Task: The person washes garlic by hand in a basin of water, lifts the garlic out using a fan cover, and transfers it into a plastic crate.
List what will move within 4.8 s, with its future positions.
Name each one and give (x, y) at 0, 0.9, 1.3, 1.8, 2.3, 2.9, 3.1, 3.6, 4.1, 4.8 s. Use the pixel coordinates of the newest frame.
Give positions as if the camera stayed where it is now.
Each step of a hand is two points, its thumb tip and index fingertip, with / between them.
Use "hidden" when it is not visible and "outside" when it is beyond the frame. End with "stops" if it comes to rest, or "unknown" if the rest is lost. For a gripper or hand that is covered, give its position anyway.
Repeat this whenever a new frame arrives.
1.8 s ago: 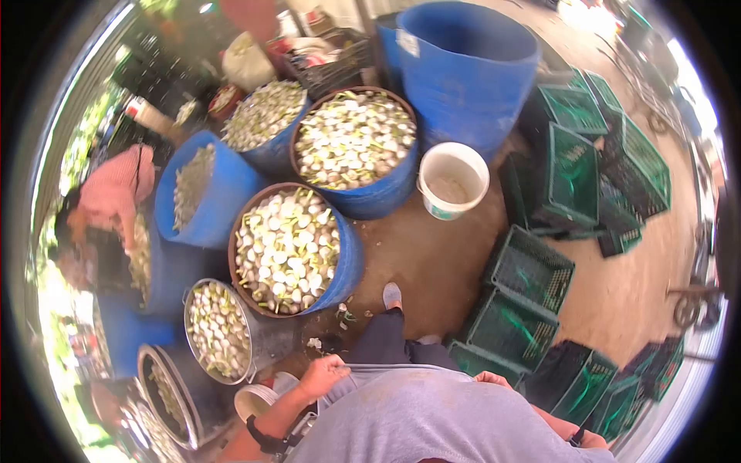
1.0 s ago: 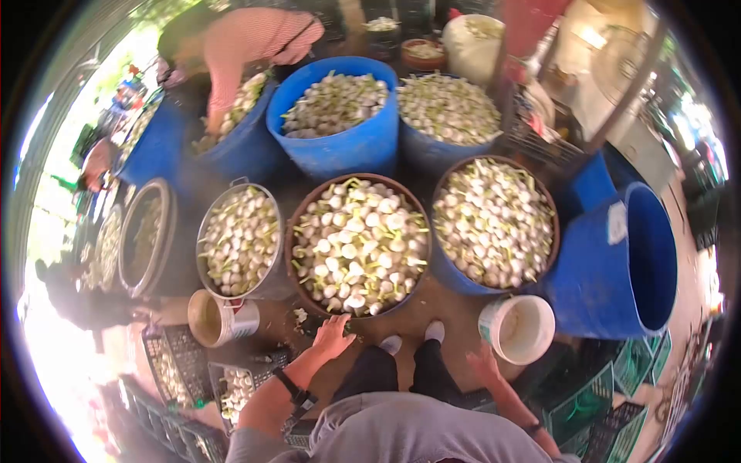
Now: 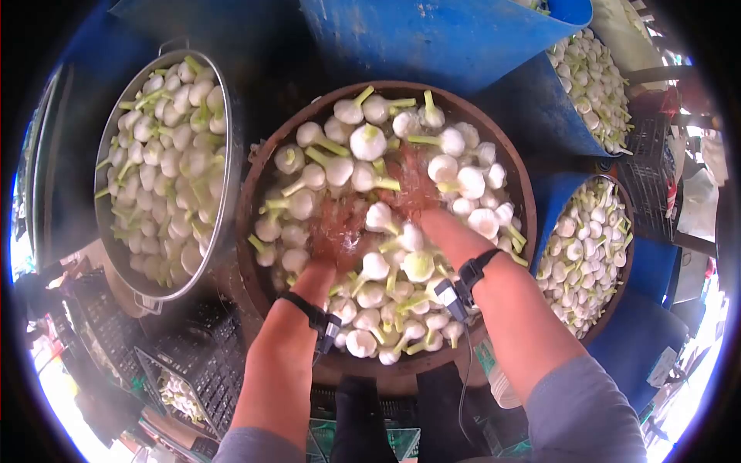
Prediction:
left hand: (369, 238)/(363, 208) (389, 298)/(348, 259) (382, 289)/(372, 262) (170, 243)/(137, 211) (193, 234)/(175, 204) (122, 253)/(103, 240) (118, 252)/(101, 243) (119, 260)/(103, 238) (121, 256)/(108, 236) (136, 223)/(106, 220)
right hand: (379, 196)/(389, 162) (462, 243)/(471, 197) (435, 219)/(448, 180) (183, 223)/(155, 183) (197, 229)/(170, 195) (136, 187)/(127, 166) (137, 224)/(137, 194) (146, 206)/(138, 175) (175, 181)/(170, 158) (113, 287)/(148, 254)

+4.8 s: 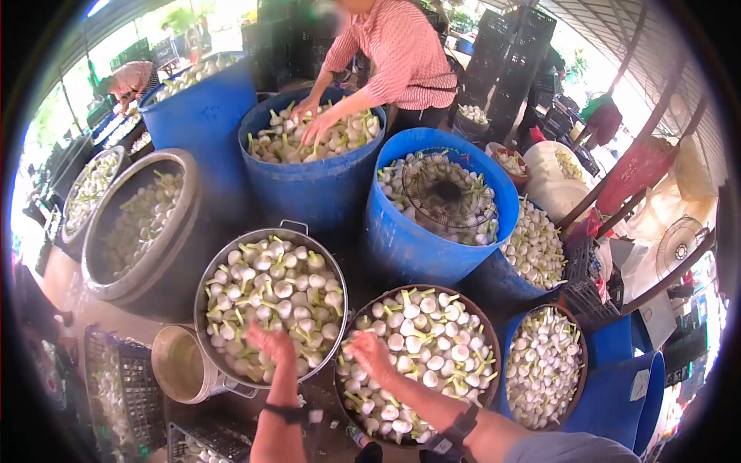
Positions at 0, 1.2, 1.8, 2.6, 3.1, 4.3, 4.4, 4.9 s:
left hand: (274, 330)/(251, 318) (398, 328)/(396, 319) (383, 375)/(382, 378) (398, 313)/(389, 306) (594, 353)/(580, 346) (618, 360)/(608, 352) (621, 362)/(602, 364) (576, 391)/(554, 389)
right hand: (337, 344)/(333, 342) (471, 422)/(455, 417) (449, 456)/(448, 454) (495, 410)/(478, 432) (520, 274)/(515, 282) (501, 318)/(504, 320) (505, 334)/(506, 334) (483, 371)/(481, 368)

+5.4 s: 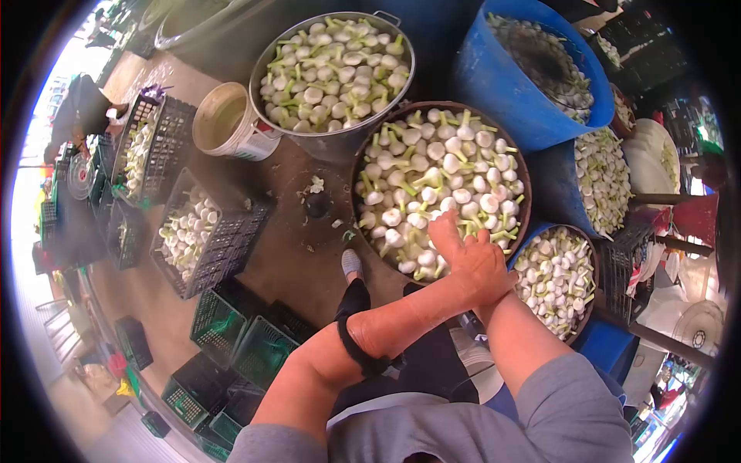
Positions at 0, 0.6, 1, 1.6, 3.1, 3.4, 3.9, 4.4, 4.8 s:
round wire fan cover: (316, 205) (316, 205) (316, 205) (316, 205) (316, 210) (316, 213) (314, 235) (276, 204) (353, 196)
small garlic bulb with stem: hidden (351, 219) (351, 219) (351, 219) (351, 219) (354, 227) (368, 286) (440, 299) (500, 283)
left hand: (511, 278)/(489, 264) (341, 229)/(334, 215) (321, 245)/(325, 253) (308, 263)/(312, 265) (312, 256)/(313, 252) (315, 261)/(315, 258) (314, 273)/(320, 272) (236, 245)/(235, 214) (339, 215)/(334, 185)
right hand: (442, 232)/(441, 228) (372, 191)/(380, 168) (382, 196)/(388, 176) (395, 205)/(399, 194) (357, 233)/(359, 223) (354, 238)/(361, 234) (365, 286)/(364, 296) (436, 297)/(435, 300) (493, 280)/(489, 281)

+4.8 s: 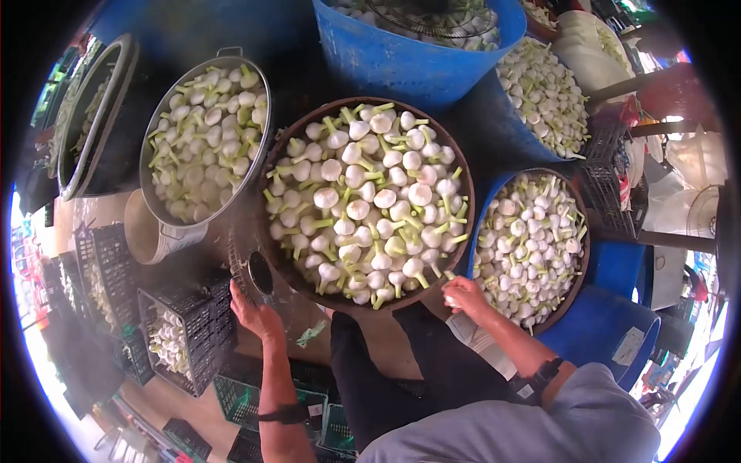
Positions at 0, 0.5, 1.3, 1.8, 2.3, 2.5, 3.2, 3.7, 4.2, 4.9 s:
round wire fan cover: (258, 273) (230, 314) (241, 338) (251, 357) (318, 315) (388, 263) (440, 235) stops
left hand: (251, 302)/(229, 280) (188, 350)/(182, 342) (238, 350)/(234, 337) (248, 387)/(243, 373) (290, 393)/(273, 359) (364, 313)/(351, 292) (558, 268)/(566, 249) (525, 273)/(526, 261) (532, 277)/(534, 267) (516, 282)/(527, 265)
right hand: (449, 288)/(447, 289) (496, 267)/(515, 248) (522, 228)/(534, 217) (540, 195)/(543, 183) (514, 276)/(522, 259) (504, 262)/(506, 251) (538, 284)/(542, 268) (533, 283)/(530, 275) (585, 253)/(587, 253) (526, 283)/(527, 278)

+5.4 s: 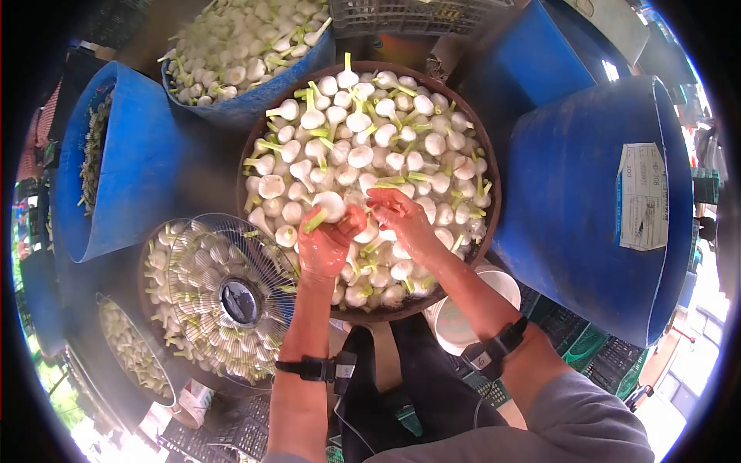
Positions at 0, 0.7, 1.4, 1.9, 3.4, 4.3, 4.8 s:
garlic bulb with long green stem: (329, 208) (360, 233) (357, 238) (366, 259) (360, 260) hidden hidden
left hand: (320, 205)/(338, 200) (328, 231)/(378, 224) (354, 247)/(346, 217) (346, 269)/(373, 244) (340, 268)/(337, 266) (389, 234)/(372, 202) (360, 287)/(361, 273)
right hand: (374, 212)/(370, 195) (386, 217)/(376, 215) (381, 254)/(386, 237) (410, 237)/(410, 238) (362, 280)/(366, 245) (394, 234)/(404, 203) (409, 250)/(410, 229)

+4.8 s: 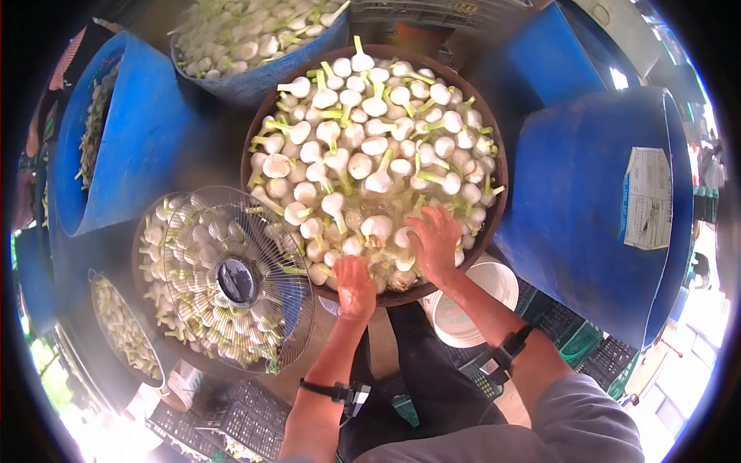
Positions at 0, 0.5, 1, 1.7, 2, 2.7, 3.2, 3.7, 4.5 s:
round wire fan cover: (237, 280) (237, 280) (235, 282) (233, 286) (233, 286) (233, 286) (233, 286) (230, 287) (280, 356)
white garlic bulb: hidden hidden (385, 239) (325, 305) (306, 308) (307, 300) hidden hidden hidden
left hand: (363, 271)/(365, 257) (290, 405)/(276, 390) (249, 365)/(258, 355) (324, 324)/(320, 320) (315, 327)/(313, 330) (308, 315)/(303, 319) (325, 348)/(328, 361) (258, 358)/(262, 351) (219, 434)/(187, 385)
right hand: (415, 237)/(418, 216) (387, 209)/(391, 208) (382, 217)/(385, 213) (335, 314)/(325, 298) (328, 317)/(308, 308) (323, 310)/(308, 301) (397, 254)/(403, 257) (374, 243)/(373, 207) (450, 346)/(462, 288)

